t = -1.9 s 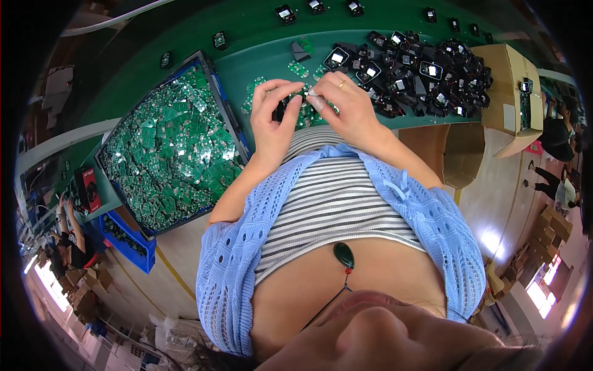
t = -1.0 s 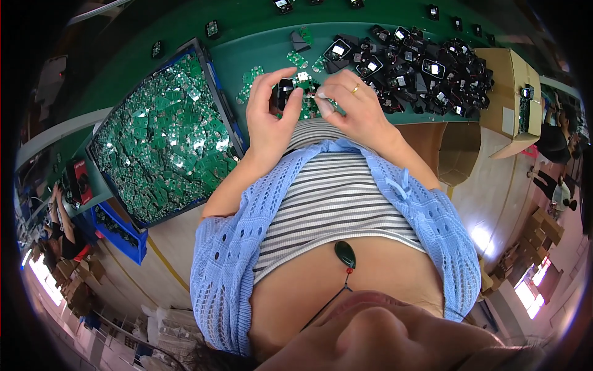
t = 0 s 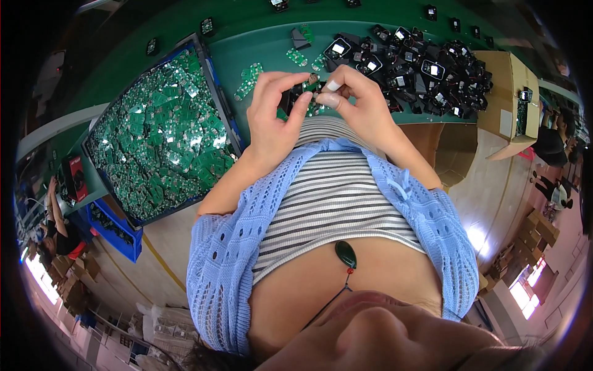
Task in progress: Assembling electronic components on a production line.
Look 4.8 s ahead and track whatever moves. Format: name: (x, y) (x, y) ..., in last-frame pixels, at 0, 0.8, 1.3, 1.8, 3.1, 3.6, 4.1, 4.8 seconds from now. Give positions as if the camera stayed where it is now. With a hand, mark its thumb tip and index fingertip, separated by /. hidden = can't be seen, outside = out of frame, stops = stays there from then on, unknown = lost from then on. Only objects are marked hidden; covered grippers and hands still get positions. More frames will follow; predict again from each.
black plastic casing: (292, 97) (298, 91) (297, 84) (294, 74) (220, 15) stops
green circuit board: (312, 83) (306, 90) (308, 84) (294, 72) (220, 15) stops
black plastic casing: (278, 4) (278, 4) (278, 4) (278, 4) (247, 63) (253, 80) (297, 90) (281, 94)
green circuit board: (297, 58) (297, 58) (297, 58) (297, 58) (297, 58) (293, 62) (316, 68) (307, 82)
left hand: (308, 92)/(304, 75) (300, 87)/(304, 78) (290, 84)/(293, 70) (291, 79)/(289, 65) (259, 72)/(262, 69) (261, 84)/(265, 78) (292, 88)/(297, 80) (288, 81)/(281, 75)
right hand: (322, 98)/(332, 90) (317, 95)/(319, 74) (316, 89)/(318, 82) (306, 80)/(305, 71) (291, 66)/(297, 49) (300, 66)/(305, 59) (321, 77)/(318, 62) (324, 97)/(330, 79)

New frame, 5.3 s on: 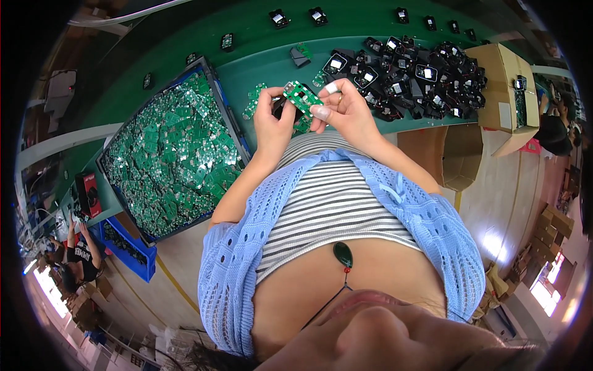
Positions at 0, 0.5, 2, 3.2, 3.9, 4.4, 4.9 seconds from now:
black plastic casing: (282, 107) (286, 109) (285, 108) (289, 106) (299, 87) (303, 97) (293, 94)
green circuit board: (303, 98) (301, 100) (298, 95) (309, 93) (302, 84) (309, 93) (294, 99)
left hand: (293, 98)/(288, 91) (301, 103)/(298, 97) (300, 103)/(298, 84) (306, 102)/(306, 83) (302, 95)/(289, 72) (304, 105)/(304, 87) (295, 96)/(292, 84)
right hand: (317, 108)/(323, 94) (318, 106)/(319, 88) (323, 108)/(325, 102) (319, 108)/(327, 105) (315, 97)/(319, 73) (333, 93)/(337, 84) (315, 112)/(306, 102)

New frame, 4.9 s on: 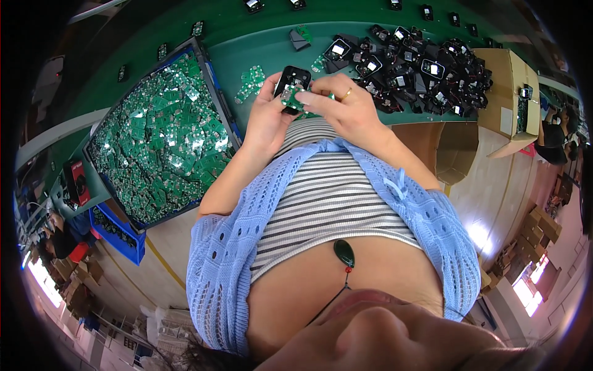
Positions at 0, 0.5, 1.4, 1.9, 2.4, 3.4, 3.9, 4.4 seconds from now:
black plastic casing: (293, 89) (292, 68) (250, 40) (230, 18) (200, 27) stops
green circuit board: (295, 96) (293, 69) (250, 40) (230, 17) (200, 27) stops
black plastic casing: (253, 4) (253, 4) (253, 4) (248, 6) (259, 60) (239, 93) (260, 85) (267, 107)
left hand: (293, 86)/(291, 73) (290, 80)/(290, 65) (262, 53)/(265, 50) (240, 22)/(239, 24) (265, 59)/(268, 57) (237, 94)/(237, 90) (259, 83)/(256, 66) (267, 104)/(269, 96)
right hand: (315, 106)/(306, 96) (313, 85)/(314, 79) (295, 42)/(295, 34) (244, 16)/outside (273, 71)/(263, 50) (263, 81)/(261, 66) (301, 77)/(297, 60) (287, 113)/(282, 104)

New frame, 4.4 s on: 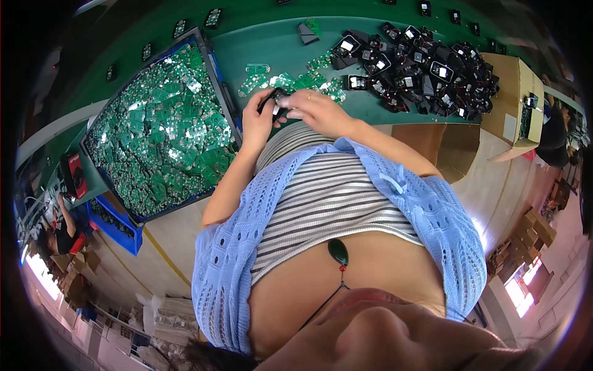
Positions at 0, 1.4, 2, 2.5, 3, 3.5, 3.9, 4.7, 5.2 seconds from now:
black plastic casing: (273, 104) (283, 84) (286, 94) (288, 99) (299, 104) (299, 101) (295, 103) (300, 106) (302, 105)
green circuit board: hidden (315, 74) (308, 88) (309, 86) (314, 81) (317, 84) (315, 85) (318, 86) (320, 89)
left hand: (272, 99)/(275, 90) (280, 78)/(286, 72) (292, 81)/(298, 73) (302, 89)/(302, 78) (313, 93)/(315, 86) (316, 95)/(318, 90) (309, 93)/(309, 75) (314, 97)/(320, 75) (317, 97)/(321, 77)
right hand: (294, 110)/(289, 101) (331, 76)/(328, 63) (323, 89)/(328, 80) (323, 92)/(326, 76) (330, 90)/(333, 86) (328, 94)/(330, 88) (331, 102)/(337, 94) stops

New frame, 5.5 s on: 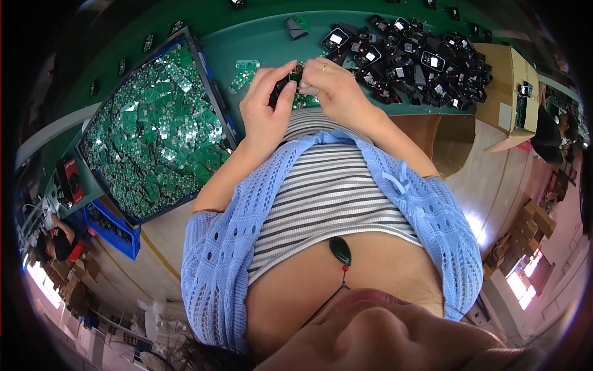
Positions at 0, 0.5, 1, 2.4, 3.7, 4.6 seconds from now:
black plastic casing: (281, 91) (281, 90) (287, 84) (272, 60) (244, 4) (226, 11)
green circuit board: (297, 75) (300, 75) (305, 71) (272, 60) (246, 3) (229, 12)
black plastic casing: (237, 2) (237, 2) (237, 2) (237, 2) (307, 14) (256, 78)
left hand: (293, 83)/(294, 64) (294, 84)/(294, 65) (288, 79)/(287, 62) (276, 71)/(273, 55) (246, 4)/(237, 5) (256, 85)/(259, 81)
right hand: (309, 87)/(311, 82) (304, 88)/(310, 75) (317, 78)/(322, 57) (294, 71)/(297, 63) (322, 20)/(324, 13) (307, 75)/(303, 66)

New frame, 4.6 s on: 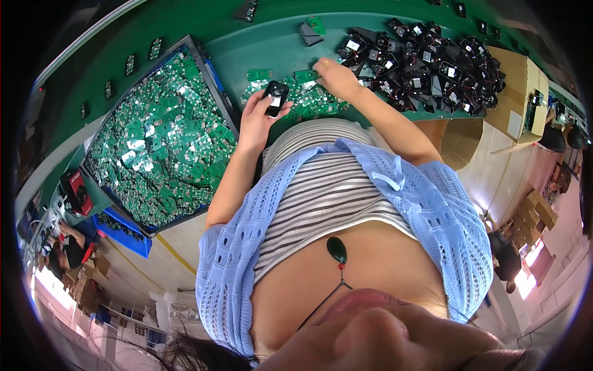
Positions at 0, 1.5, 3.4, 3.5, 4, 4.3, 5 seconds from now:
black plastic casing: (274, 98) (290, 107) (316, 127) (316, 126) (331, 149) (324, 138) (322, 145)
left hand: (271, 96)/(272, 90) (282, 96)/(282, 90) (323, 103)/(315, 90) (324, 107)/(318, 94) (335, 115)/(337, 108) (333, 111)/(330, 106) (326, 116)/(328, 94)
right hand: (321, 79)/(317, 70) (333, 73)/(334, 66) (341, 114)/(345, 106) (343, 112)/(345, 99) (351, 119)/(351, 111) (345, 114)/(345, 108) (352, 121)/(357, 116)

